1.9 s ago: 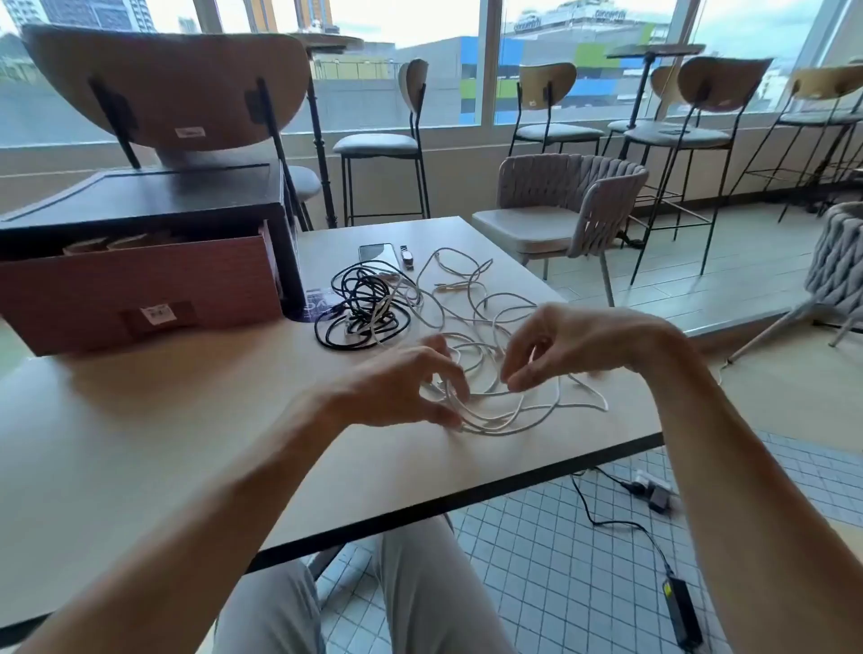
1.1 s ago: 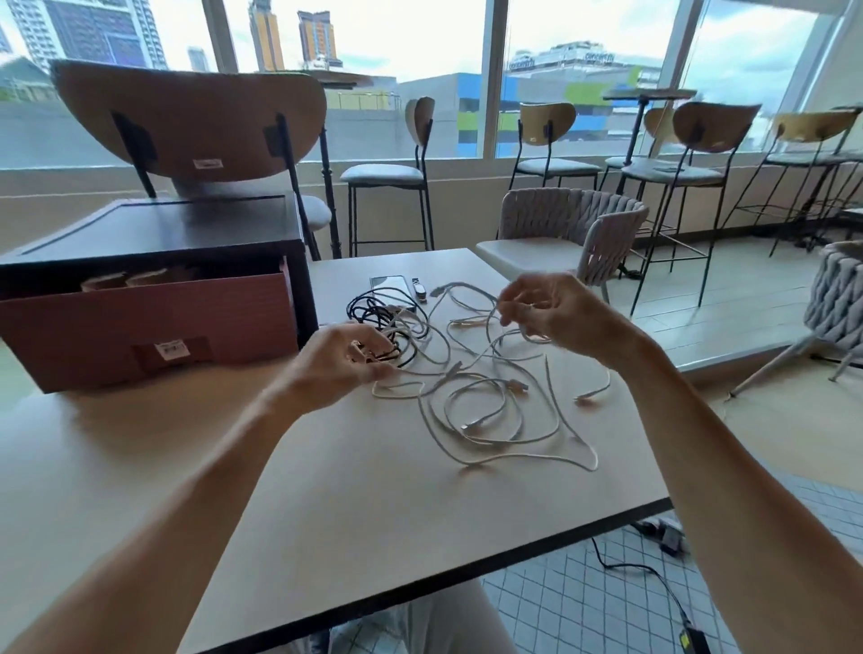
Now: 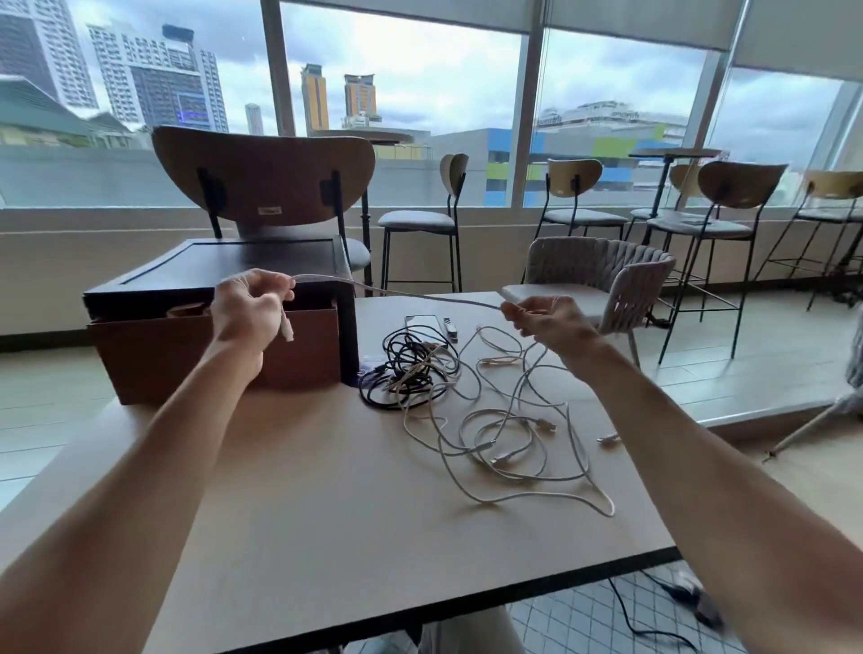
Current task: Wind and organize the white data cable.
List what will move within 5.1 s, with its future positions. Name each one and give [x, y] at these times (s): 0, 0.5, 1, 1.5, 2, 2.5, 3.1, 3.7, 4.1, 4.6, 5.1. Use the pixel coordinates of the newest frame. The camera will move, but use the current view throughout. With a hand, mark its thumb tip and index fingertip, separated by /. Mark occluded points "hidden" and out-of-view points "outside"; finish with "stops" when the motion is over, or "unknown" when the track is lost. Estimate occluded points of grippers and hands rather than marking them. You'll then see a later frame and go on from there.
white data cable: [465, 305] [482, 299] [469, 296] [409, 233] [360, 224] [344, 249] [472, 282] [357, 233] [325, 256] [331, 266] [355, 333]
left hand: [281, 281]/[293, 289] [463, 314]/[465, 293] [479, 310]/[486, 307] [409, 226]/[410, 221] [292, 183]/[289, 187] [323, 242]/[335, 248] [476, 263]/[476, 261] [359, 219]/[360, 224] [322, 232]/[323, 239] [331, 248]/[332, 253] [321, 309]/[324, 355]
right hand: [502, 306]/[505, 318] [466, 256]/[452, 243] [493, 273]/[484, 268] [479, 322]/[462, 323] [516, 306]/[518, 321] [516, 241]/[515, 248] [466, 284]/[469, 291] [508, 316]/[502, 334] [499, 334]/[509, 334] [396, 304]/[385, 317] [410, 287]/[411, 283]

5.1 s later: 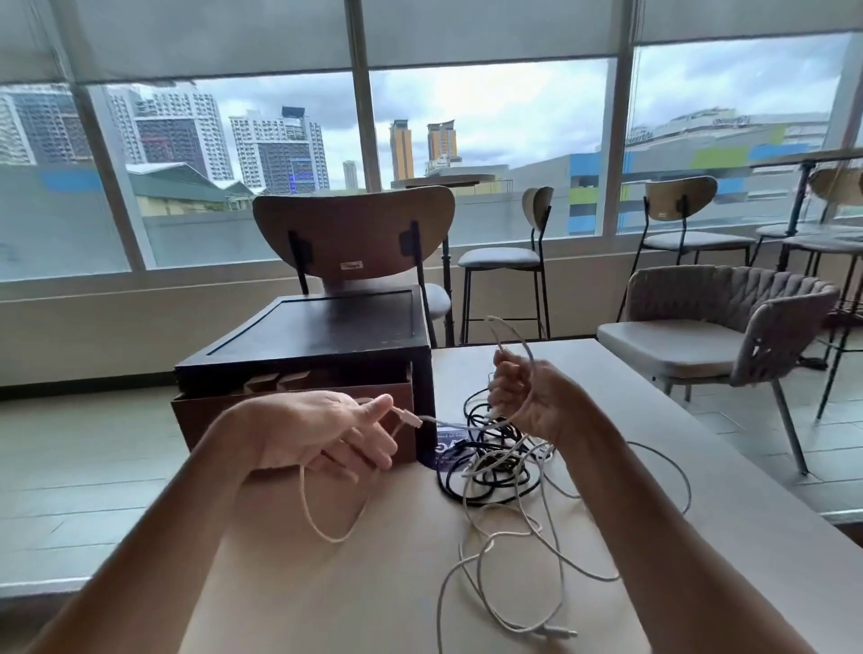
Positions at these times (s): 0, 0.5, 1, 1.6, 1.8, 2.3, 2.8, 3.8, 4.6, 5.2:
white data cable: [431, 421] [460, 366] [454, 390] [474, 375] [494, 376] [461, 360] [463, 340] [454, 370] [482, 347] [481, 349]
left hand: [391, 399]/[395, 449] [448, 306]/[451, 299] [430, 353]/[441, 340] [464, 375]/[473, 371] [482, 387]/[480, 388] [445, 331]/[453, 330] [447, 311]/[453, 317] [455, 371]/[447, 367] [453, 341]/[461, 324] [449, 353]/[458, 348]
right hand: [497, 357]/[497, 356] [503, 335]/[489, 333] [491, 320]/[492, 325] [509, 305]/[492, 299] [536, 313]/[521, 306] [466, 356]/[447, 376] [471, 329]/[456, 335] [458, 360]/[446, 382] [490, 320]/[465, 314] [497, 321]/[468, 314]

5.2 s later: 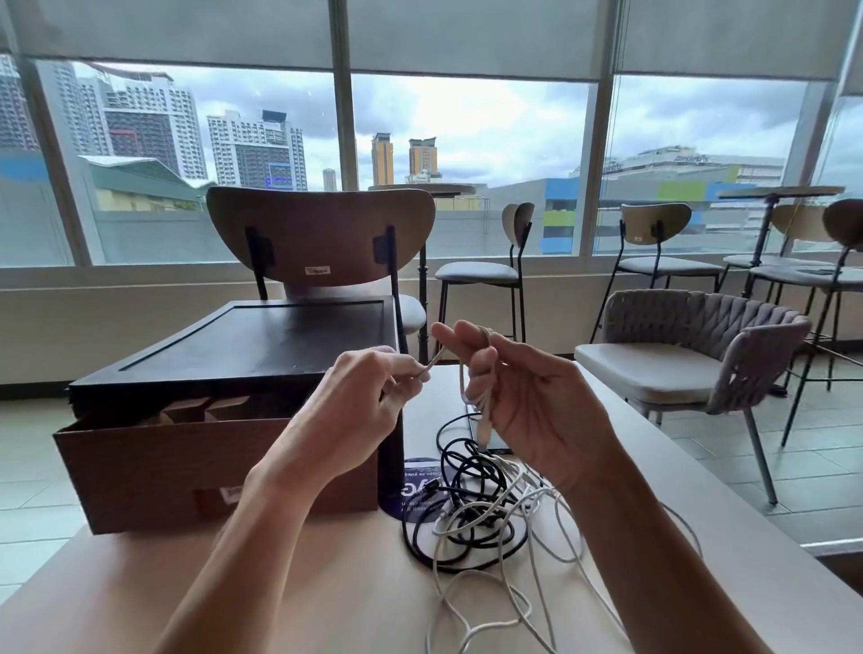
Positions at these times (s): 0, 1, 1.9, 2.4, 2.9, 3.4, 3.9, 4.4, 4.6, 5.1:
white data cable: [465, 378] [448, 393] [455, 381] [462, 380] [464, 383] [473, 405] [451, 408] [455, 397] [458, 397] [465, 380]
left hand: [425, 381]/[435, 374] [399, 346]/[404, 347] [424, 384]/[440, 382] [413, 366]/[417, 367] [416, 369]/[420, 379] [435, 449]/[437, 458] [419, 377]/[408, 369] [405, 371]/[406, 380] [411, 364]/[411, 372] [427, 386]/[437, 362]
right hand: [487, 344]/[451, 334] [463, 380]/[426, 381] [489, 353]/[462, 345] [484, 342]/[445, 342] [481, 356]/[444, 343] [490, 355]/[469, 350] [453, 377]/[416, 401] [481, 370]/[437, 377] [482, 362]/[443, 371] [499, 341]/[473, 338]

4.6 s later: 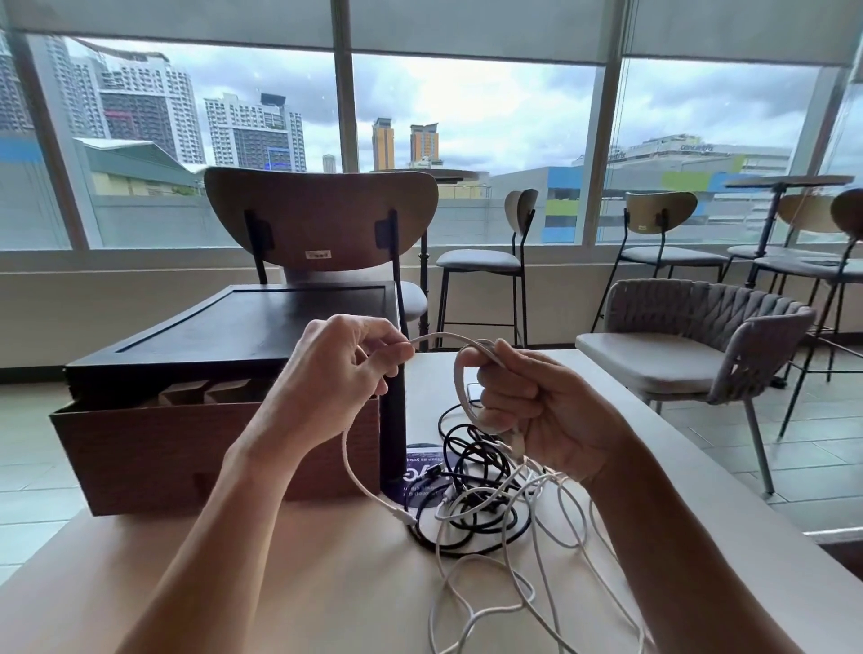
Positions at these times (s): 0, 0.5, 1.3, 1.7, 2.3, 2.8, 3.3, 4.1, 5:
white data cable: [462, 382] [470, 364] [496, 378] [498, 372] [461, 381] [457, 368] [445, 367] [431, 387] [365, 375]
left hand: [415, 348]/[415, 356] [430, 370]/[441, 346] [486, 414]/[480, 421] [491, 467]/[488, 435] [376, 355]/[395, 355] [432, 334]/[451, 332] [420, 332]/[450, 333] [419, 325]/[435, 346] [343, 322]/[360, 337]
right hand: [488, 346]/[448, 355] [505, 324]/[479, 322] [505, 332]/[476, 322] [506, 327]/[479, 315] [481, 347]/[442, 336] [478, 341]/[449, 344] [466, 340]/[442, 352] [440, 368]/[437, 366] [511, 383]/[510, 375]

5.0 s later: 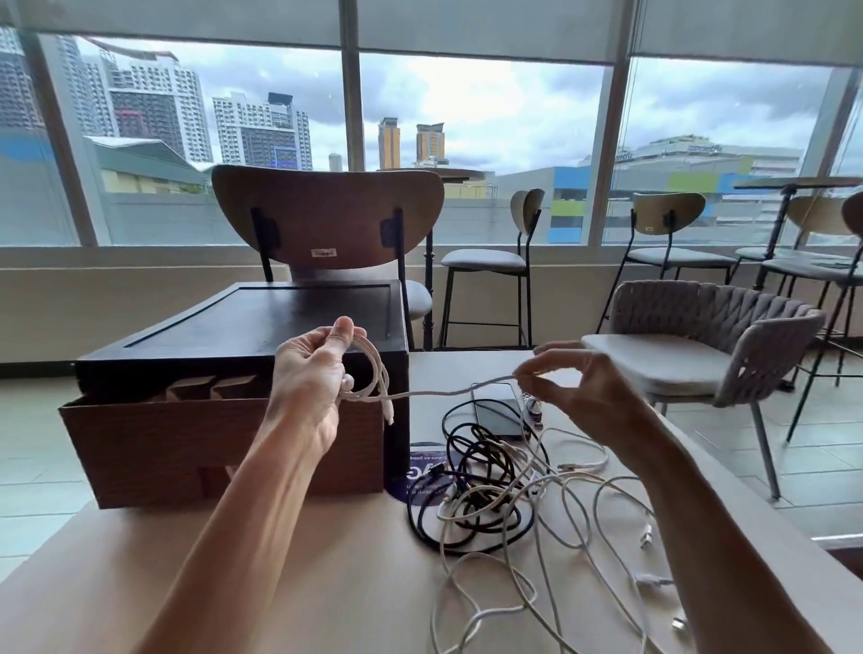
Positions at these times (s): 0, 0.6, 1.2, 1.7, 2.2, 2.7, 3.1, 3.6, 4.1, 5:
white data cable: [369, 372] [413, 388] [434, 401] [448, 409] [457, 415] [457, 410] [454, 408] [460, 393] [464, 401] [482, 360]
left hand: [348, 319]/[365, 334] [396, 327]/[415, 348] [444, 336]/[458, 356] [461, 355]/[471, 371] [456, 366]/[470, 381] [443, 353]/[456, 363] [443, 356]/[452, 366] [474, 369]/[473, 360] [451, 361]/[454, 357] [369, 327]/[373, 314]
right hand: [515, 382]/[514, 374] [496, 346]/[489, 323] [448, 370]/[445, 391] [449, 394]/[441, 397] [454, 391]/[447, 393] [441, 390]/[449, 375] [447, 388]/[453, 380] [461, 377]/[467, 364] [467, 380]/[461, 386] [492, 366]/[497, 351]

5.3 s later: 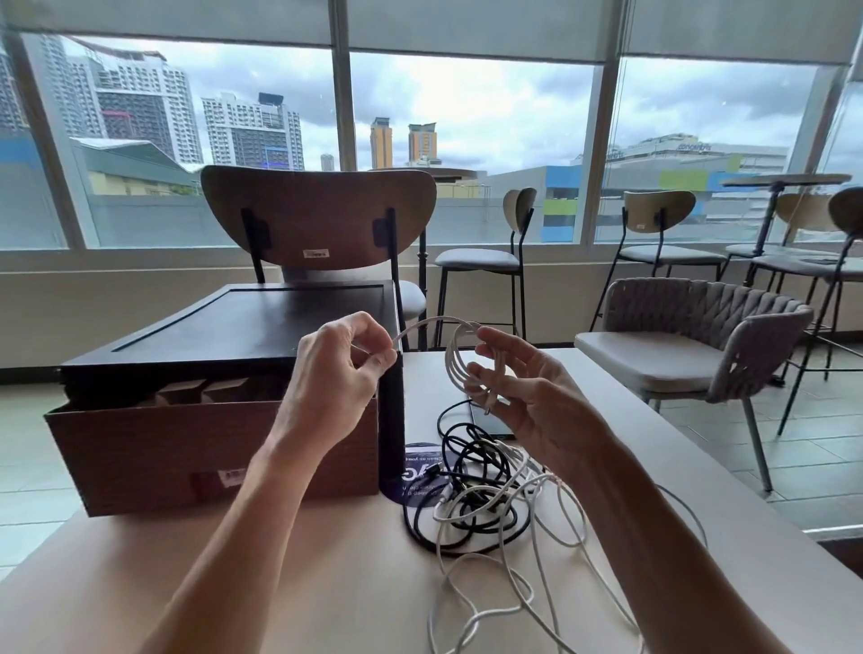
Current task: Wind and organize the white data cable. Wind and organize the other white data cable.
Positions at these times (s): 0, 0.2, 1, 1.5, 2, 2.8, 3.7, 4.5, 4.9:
white data cable: [469, 359] [466, 357] [452, 353] [437, 350] [417, 353] [414, 372] [301, 579] outside outside
white data cable: [507, 566] [507, 566] [507, 566] [507, 566] [507, 566] [507, 566] [507, 566] outside [589, 542]
left hand: [395, 350]/[395, 354] [385, 347]/[385, 344] [430, 349]/[446, 353] [437, 359]/[441, 361] [411, 352]/[420, 347] [390, 336]/[408, 336] [288, 537]/[285, 542] outside [533, 415]/[534, 425]
right hand: [478, 379]/[472, 337] [473, 388]/[466, 333] [457, 392]/[455, 356] [444, 374]/[447, 372] [451, 368]/[459, 376] [450, 375]/[455, 375] [468, 498]/[457, 491] outside [676, 539]/[652, 517]

